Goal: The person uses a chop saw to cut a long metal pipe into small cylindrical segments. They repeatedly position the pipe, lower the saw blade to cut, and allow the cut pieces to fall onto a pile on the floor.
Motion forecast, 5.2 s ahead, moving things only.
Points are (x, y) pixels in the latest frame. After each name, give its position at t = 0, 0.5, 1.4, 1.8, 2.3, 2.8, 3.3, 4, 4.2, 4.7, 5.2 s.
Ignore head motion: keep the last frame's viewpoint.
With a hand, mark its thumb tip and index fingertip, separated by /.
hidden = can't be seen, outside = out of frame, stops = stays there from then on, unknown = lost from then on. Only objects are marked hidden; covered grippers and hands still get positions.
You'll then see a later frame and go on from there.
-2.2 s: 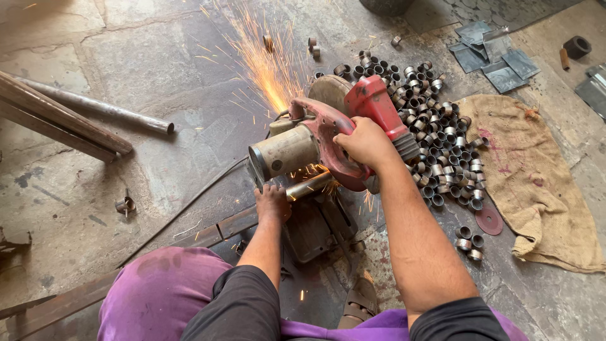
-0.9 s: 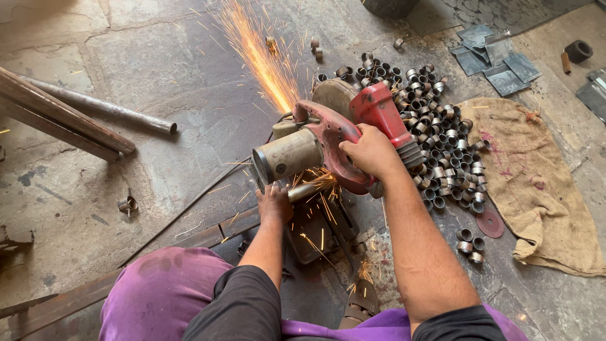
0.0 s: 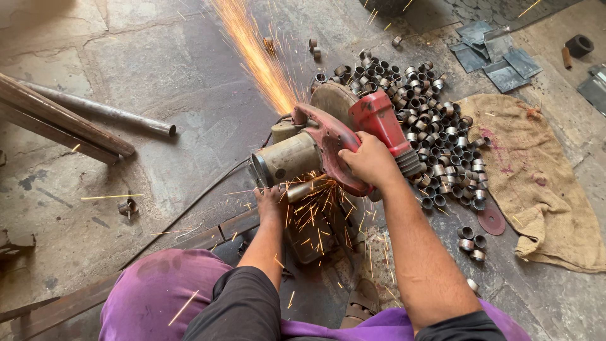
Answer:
red chop saw: (336, 142) (337, 146) (337, 153) (335, 154) (336, 154) (337, 154) (337, 155) (328, 126) (322, 118) (328, 118) (324, 127)
left hand: (290, 208)/(285, 194) (287, 204)/(284, 195) (289, 209)/(285, 198) (289, 205)/(287, 193) (288, 198)/(285, 183) (289, 192)/(279, 183) (295, 201)/(283, 185) (287, 209)/(281, 190) (281, 205)/(282, 184) (291, 199)/(294, 183) (292, 193)/(293, 189)
right hand: (342, 154)/(350, 146) (343, 161)/(350, 149) (344, 170)/(352, 159) (345, 174)/(353, 160) (345, 175)/(353, 163) (347, 176)/(356, 165) (347, 177)/(354, 165) (332, 128)/(335, 124) (324, 115)/(328, 113) (331, 117)/(334, 116) (329, 128)/(332, 126)

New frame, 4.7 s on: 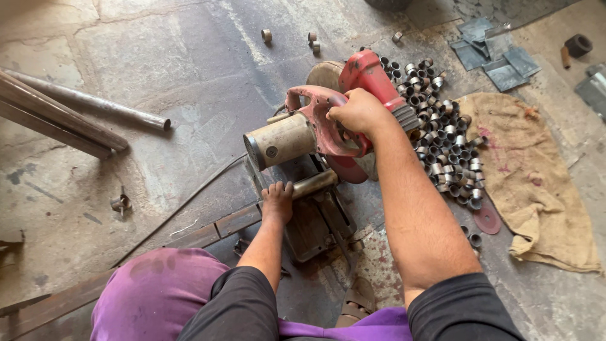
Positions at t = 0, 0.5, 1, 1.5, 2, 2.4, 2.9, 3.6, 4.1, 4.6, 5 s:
red chop saw: (328, 119) (324, 129) (327, 133) (328, 128) (316, 110) (315, 107) (315, 113) stops
short steel pipe: (311, 186) (307, 185) (308, 185) (308, 185) (302, 180) stops
red-handled pliers: hidden hidden hidden hidden (260, 256) (262, 255) (258, 257) (251, 209) (254, 204) stops
left hand: (286, 200)/(290, 184) (288, 194)/(289, 190) (289, 194)/(290, 190) (292, 199)/(287, 180) (261, 258)/(263, 250) (261, 252)/(257, 251) (256, 259)/(256, 258) (237, 223)/(242, 216) (243, 220)/(245, 208) (255, 210)/(246, 206) (256, 205)/(244, 197)
right hand: (330, 118)/(334, 117) (329, 130)/(332, 128) (332, 138)/(336, 134) (330, 133)/(332, 131) (315, 103)/(326, 102) (317, 104)/(326, 102) (316, 108)/(327, 106) (319, 111)/(327, 108) (323, 111)/(328, 110) (324, 114)/(328, 112) (323, 116)/(329, 116)

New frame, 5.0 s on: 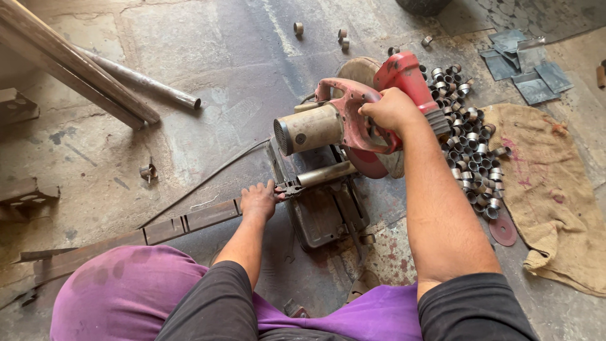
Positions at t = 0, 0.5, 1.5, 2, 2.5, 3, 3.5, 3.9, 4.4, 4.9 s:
red chop saw: (353, 114) (354, 119) (354, 122) (355, 123) (355, 124) (357, 128) (356, 130) (357, 133) stops
right hand: (362, 113)/(366, 114) (364, 121)/(368, 124) (363, 125)/(369, 121) (364, 125)/(371, 122) (364, 128)/(372, 124) (366, 132)/(374, 127) (366, 137)/(375, 133) (366, 140)/(376, 135) (367, 146)/(377, 138) (367, 149)/(377, 140)

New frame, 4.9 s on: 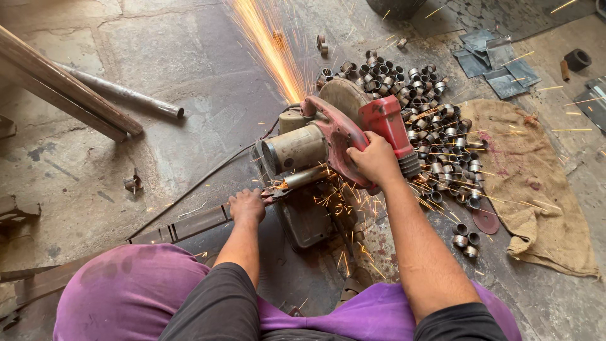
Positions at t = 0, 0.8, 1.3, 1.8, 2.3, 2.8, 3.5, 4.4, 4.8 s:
red chop saw: (340, 139) (342, 142) (342, 143) (343, 146) (344, 147) (343, 141) (336, 109) (327, 102) (324, 103)
short steel pipe: (307, 177) (308, 177) (308, 176) (309, 176) (309, 176) (311, 175) (316, 172) (287, 157) (289, 149)
red-handled pliers: (268, 194) (269, 193) (270, 192) (270, 192) (271, 192) (274, 191) (276, 188) (253, 180) (258, 172)
left hand: (271, 201)/(257, 195) (267, 200)/(259, 194) (269, 199)/(259, 194) (269, 198)/(259, 193) (269, 198)/(260, 194) (273, 197)/(263, 193) (273, 197)/(265, 190) (253, 185)/(240, 180) (253, 183)/(250, 178)
right hand: (349, 150)/(358, 141) (351, 156)/(359, 145) (352, 159)/(360, 148) (353, 160)/(361, 150) (353, 162)/(361, 151) (354, 154)/(359, 146) (342, 106)/(344, 105) (330, 95)/(335, 93) (332, 98)/(337, 96)

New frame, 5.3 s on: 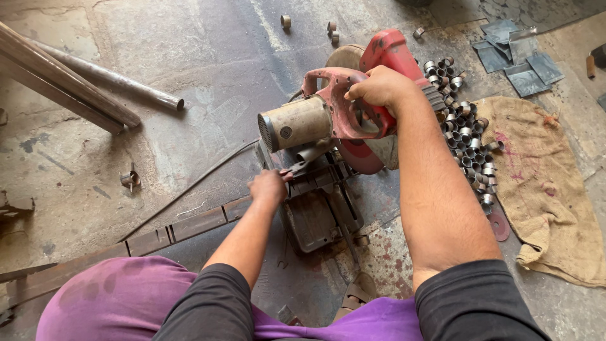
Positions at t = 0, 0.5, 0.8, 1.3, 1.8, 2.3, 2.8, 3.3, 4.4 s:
short steel pipe: (315, 152) (306, 156) (310, 170) (318, 175) (319, 176) (321, 177) (322, 177) stops
red-handled pliers: (289, 172) (265, 178) (262, 192) (274, 194) (275, 195) (276, 194) (275, 194) (275, 195) (281, 194)
left hand: (292, 176)/(278, 179) (259, 186)/(253, 180) (253, 204)/(250, 190) (268, 203)/(260, 191) (270, 210)/(260, 194) (263, 204)/(263, 196) (265, 201)/(261, 191) (258, 202)/(261, 196) (274, 202)/(270, 196)

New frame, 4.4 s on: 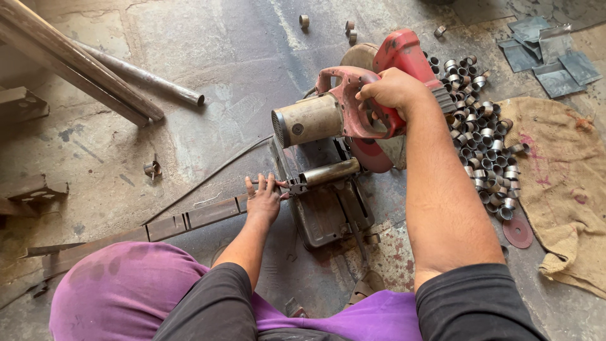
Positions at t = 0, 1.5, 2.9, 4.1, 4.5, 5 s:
red chop saw: (354, 103) (351, 112) (355, 125) (355, 127) stops
left hand: (280, 195)/(276, 190) (290, 196)/(280, 191) (295, 197)/(280, 192) stops
right hand: (362, 99)/(362, 97) (362, 109)/(363, 107) (365, 125)/(367, 125) (364, 128)/(372, 125) (366, 132)/(375, 127) (367, 135)/(375, 131)

